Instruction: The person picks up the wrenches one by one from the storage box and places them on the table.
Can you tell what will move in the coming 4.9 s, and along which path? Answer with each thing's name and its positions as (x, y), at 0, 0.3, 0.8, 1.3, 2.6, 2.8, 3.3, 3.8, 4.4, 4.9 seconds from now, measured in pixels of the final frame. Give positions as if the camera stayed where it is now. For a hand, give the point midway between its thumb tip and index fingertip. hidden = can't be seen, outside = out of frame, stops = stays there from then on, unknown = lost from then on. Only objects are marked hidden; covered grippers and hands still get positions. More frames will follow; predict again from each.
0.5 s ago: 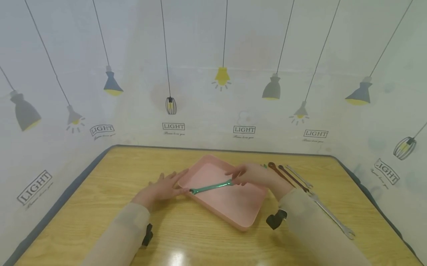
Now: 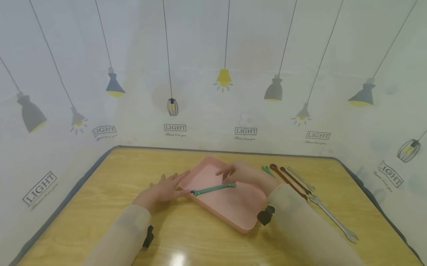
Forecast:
shiny green ratchet wrench: (213, 188) (213, 188) (213, 188) (213, 189) (218, 192) (221, 191) (228, 191) (237, 189) (262, 192) (279, 198)
right hand: (219, 177) (214, 178) (211, 181) (213, 184) (219, 189) (222, 189) (228, 189) (237, 188) (260, 190) (276, 196)

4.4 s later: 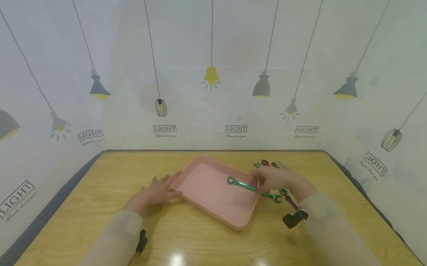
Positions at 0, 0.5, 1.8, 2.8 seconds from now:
shiny green ratchet wrench: (254, 189) (270, 193) (320, 199) (331, 203)
right hand: (252, 187) (267, 192) (312, 195) (323, 198)

